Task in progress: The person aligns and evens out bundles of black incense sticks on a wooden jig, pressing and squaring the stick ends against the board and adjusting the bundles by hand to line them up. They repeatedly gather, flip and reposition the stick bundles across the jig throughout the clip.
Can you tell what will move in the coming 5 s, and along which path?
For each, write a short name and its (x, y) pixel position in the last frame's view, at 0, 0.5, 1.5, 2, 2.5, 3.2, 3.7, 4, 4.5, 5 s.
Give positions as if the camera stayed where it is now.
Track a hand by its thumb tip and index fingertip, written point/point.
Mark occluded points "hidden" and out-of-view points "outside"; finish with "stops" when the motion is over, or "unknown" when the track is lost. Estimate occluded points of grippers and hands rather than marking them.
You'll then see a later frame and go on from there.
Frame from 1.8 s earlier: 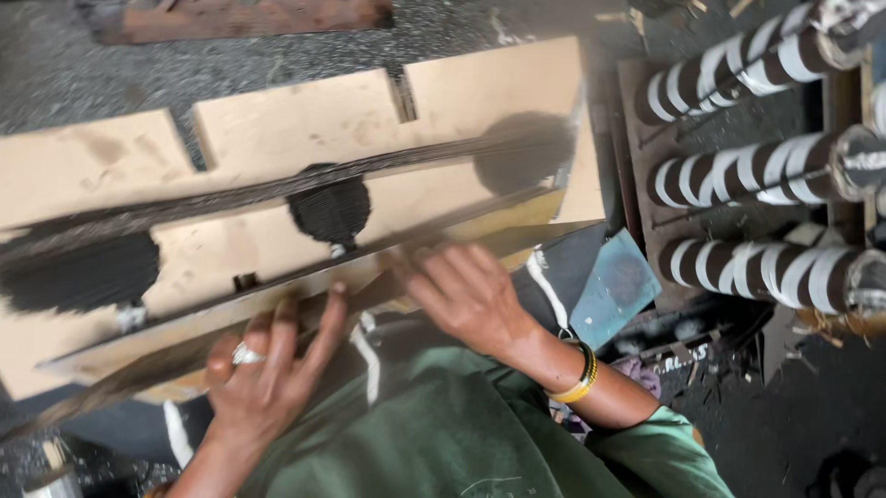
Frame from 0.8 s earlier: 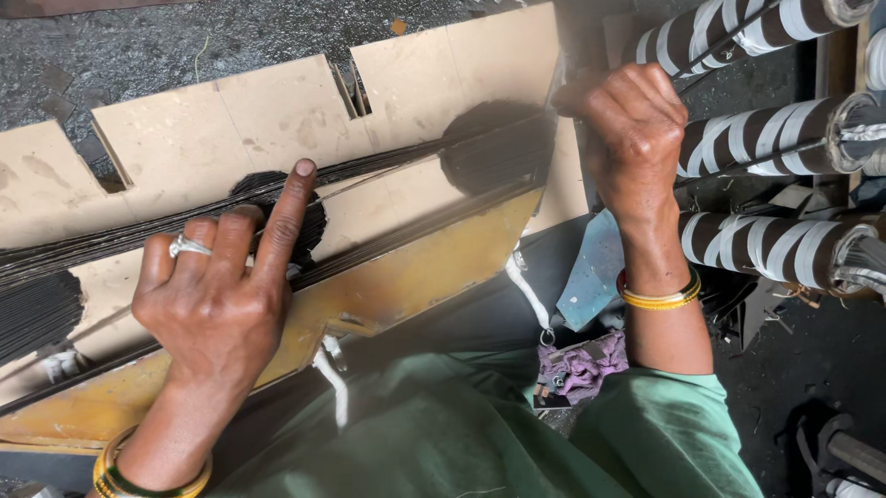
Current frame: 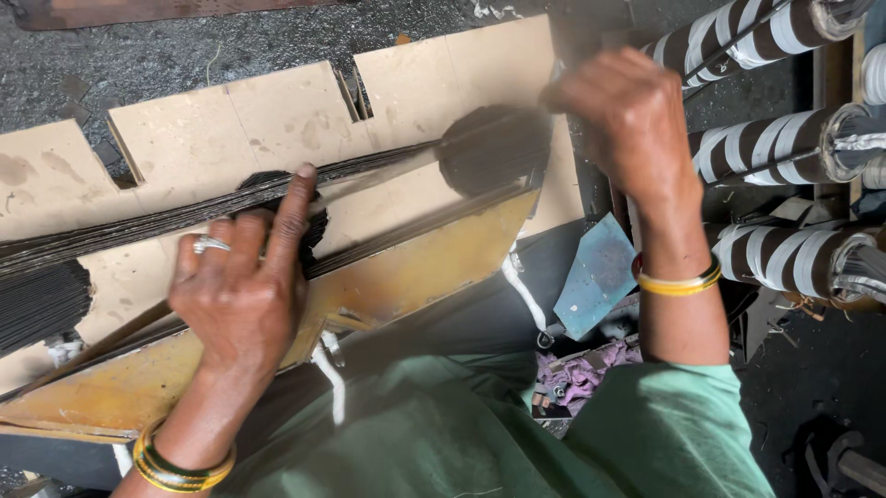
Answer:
thin trapezoidal metal sheet: (291, 221) (260, 207) (274, 200) (276, 200) (250, 192) hidden hidden hidden hidden hidden
thin trapezoidal metal sheet: (325, 299) (325, 299) (325, 299) (325, 299) (325, 299) (325, 299) (325, 299) (320, 295) (327, 287) (345, 286)
left hand: (273, 222)/(308, 159) (265, 216)/(272, 189) (234, 220)/(227, 207) (237, 210)/(228, 210) (227, 209)/(161, 127) (220, 225)/(162, 128) (206, 237)/(190, 142) (339, 338)/(280, 249) (341, 333)/(285, 266) (334, 322)/(333, 305)
right hand: (594, 102)/(565, 98) (587, 117)/(548, 92) (545, 117)/(516, 105) (542, 115)/(515, 101) (452, 171)/(422, 78) (411, 169)/(366, 160) (399, 173)/(350, 143) (376, 313)/(353, 243) (373, 300)/(371, 249) (404, 289)/(424, 264)

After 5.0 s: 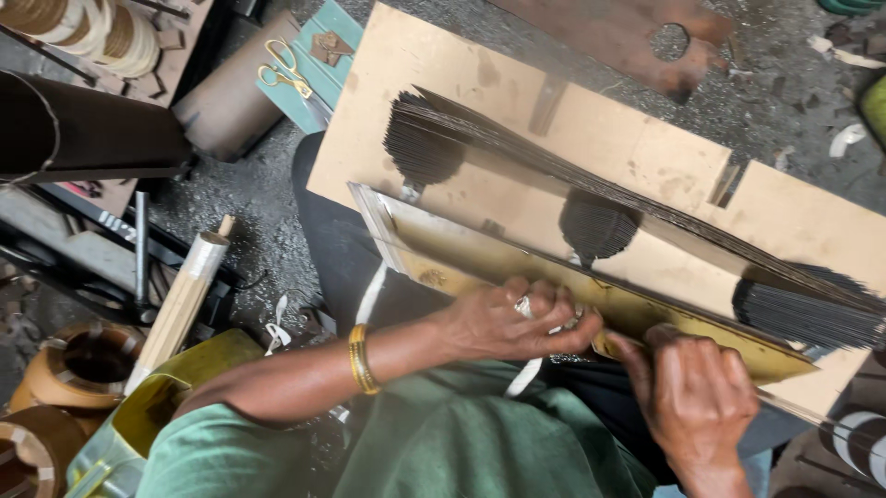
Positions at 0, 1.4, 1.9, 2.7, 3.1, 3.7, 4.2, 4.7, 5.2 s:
thin trapezoidal metal sheet: (561, 300) (584, 198) (582, 194) (583, 201) (591, 196) (592, 202) hidden hidden hidden
left hand: (569, 322)/(593, 312) (381, 110)/(375, 102) (369, 114)/(364, 116) (375, 138)/(370, 128) (393, 136)/(387, 114) (506, 181)/(574, 113) (517, 192)/(581, 131) (533, 295)/(587, 214) (532, 324)/(560, 257)
right hand: (619, 343)/(661, 340) (630, 233)/(652, 226) (634, 228)/(666, 221) (655, 226)/(672, 218) (647, 227)/(677, 211) (685, 254)/(691, 201) (686, 257)/(704, 220) (614, 323)/(660, 257) (584, 337)/(619, 283)

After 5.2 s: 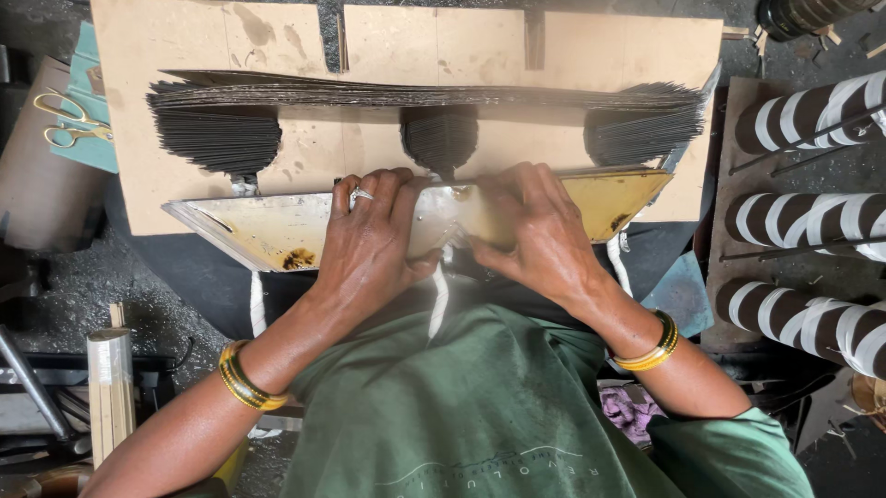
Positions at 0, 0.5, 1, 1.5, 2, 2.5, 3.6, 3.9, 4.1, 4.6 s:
thin trapezoidal metal sheet: (433, 219) (441, 222) (446, 196) (477, 110) (476, 134) (481, 144) (455, 105) (460, 107) (458, 108) hidden
left hand: (431, 256)/(419, 181) (413, 256)/(407, 199) (380, 207)/(398, 199) (419, 125)/(448, 96) (422, 132)/(446, 111) (384, 158)/(446, 128) (584, 169)/(618, 116) (585, 168)/(623, 115) (583, 175)/(620, 122) (577, 201)/(620, 146)
right hand: (479, 244)/(483, 180) (466, 241)/(484, 209) (649, 209)/(636, 190) (741, 118)/(731, 102) (738, 103)/(720, 101) (729, 108)/(737, 92) (583, 205)/(635, 153) (581, 207)/(630, 155) (581, 208)/(625, 160) (618, 196)/(640, 144)

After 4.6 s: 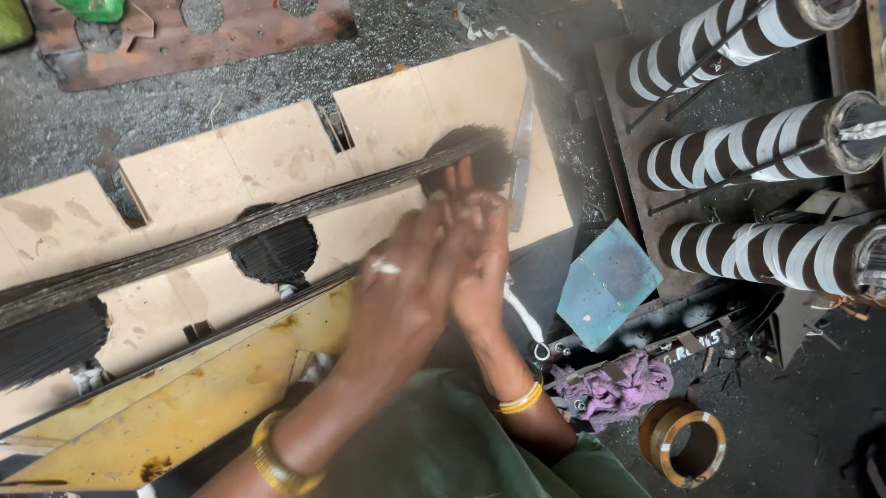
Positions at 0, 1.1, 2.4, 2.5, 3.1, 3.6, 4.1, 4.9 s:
thin trapezoidal metal sheet: (274, 353) (221, 399) (259, 246) (258, 247) (242, 255) (211, 254) (214, 251) (207, 267)
left hand: (430, 267)/(441, 209) (321, 381)/(260, 301) (281, 239)/(273, 242) (284, 235)/(276, 238) (254, 253)/(262, 248) (221, 248)/(217, 250) (234, 248)/(226, 251) (229, 244)/(228, 244)
right hand: (478, 239)/(471, 190) (435, 307)/(417, 231) (579, 125)/(555, 121) (580, 124)/(556, 120) (569, 123)/(536, 112) (574, 138)/(548, 119) (566, 137)/(543, 126) (551, 129)/(526, 116)

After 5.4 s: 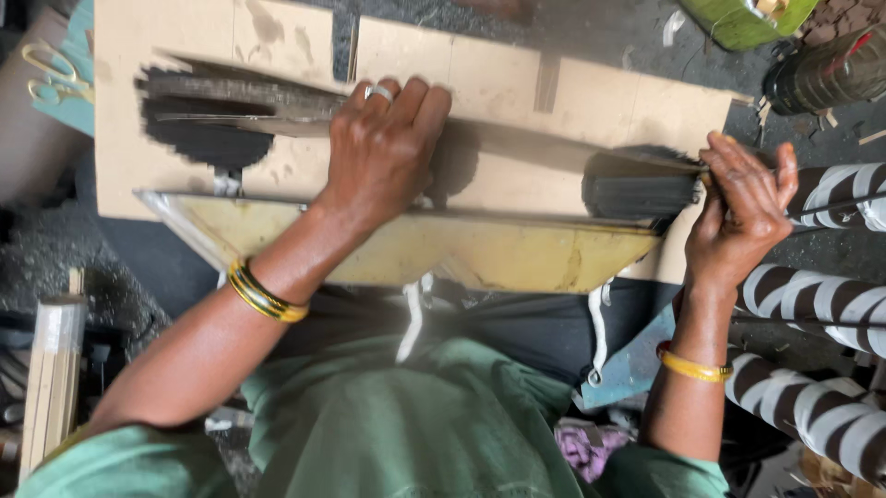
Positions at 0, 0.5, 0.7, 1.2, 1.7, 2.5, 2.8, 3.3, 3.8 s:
left hand: (416, 131)/(425, 127) (410, 139)/(404, 90) (401, 139)/(405, 52) (383, 148)/(419, 57) (381, 147)/(425, 57) (419, 280)/(426, 198) (418, 276)/(425, 194) (417, 282)/(424, 193) (420, 271)/(426, 191)
right hand: (714, 182)/(702, 160) (658, 177)/(698, 133) (588, 185)/(596, 100) (557, 171)/(520, 149) (542, 175)/(522, 127) (463, 278)/(485, 217) (460, 273)/(485, 227) (460, 271)/(479, 226) (458, 271)/(477, 231)

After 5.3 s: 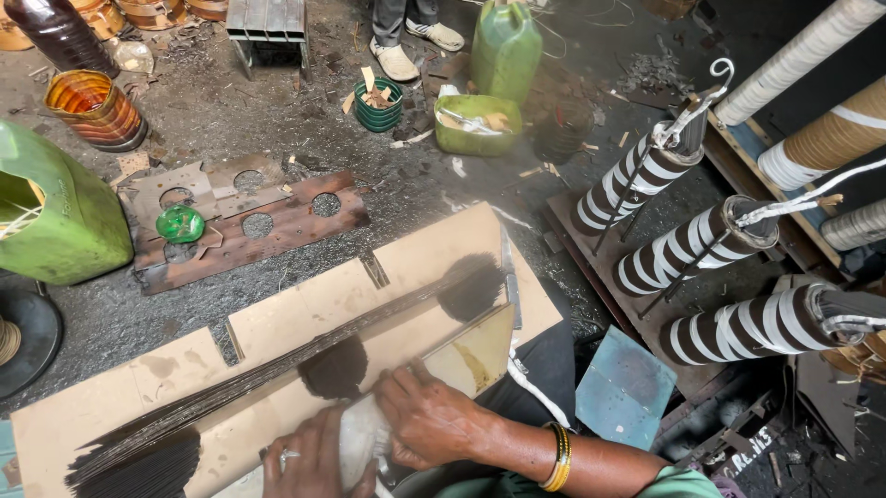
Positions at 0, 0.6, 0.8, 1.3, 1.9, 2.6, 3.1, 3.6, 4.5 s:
thin trapezoidal metal sheet: (346, 436) (345, 433) (349, 433) (358, 439) (357, 431) (344, 451) (369, 432) (305, 395) (297, 369)
left hand: (372, 463)/(337, 398) (369, 463)/(337, 397) (369, 462)/(336, 395) (379, 464)/(341, 399) (380, 466)/(338, 403) (349, 465)/(346, 415) (342, 462)/(356, 424) outside (68, 490)/outside
right hand: (400, 444)/(389, 394) (404, 443)/(392, 398) (403, 443)/(392, 399) (406, 440)/(395, 396) (409, 429)/(394, 383) (392, 440)/(386, 397) (442, 397)/(445, 391) (397, 355)/(409, 352) (361, 347)/(361, 336)

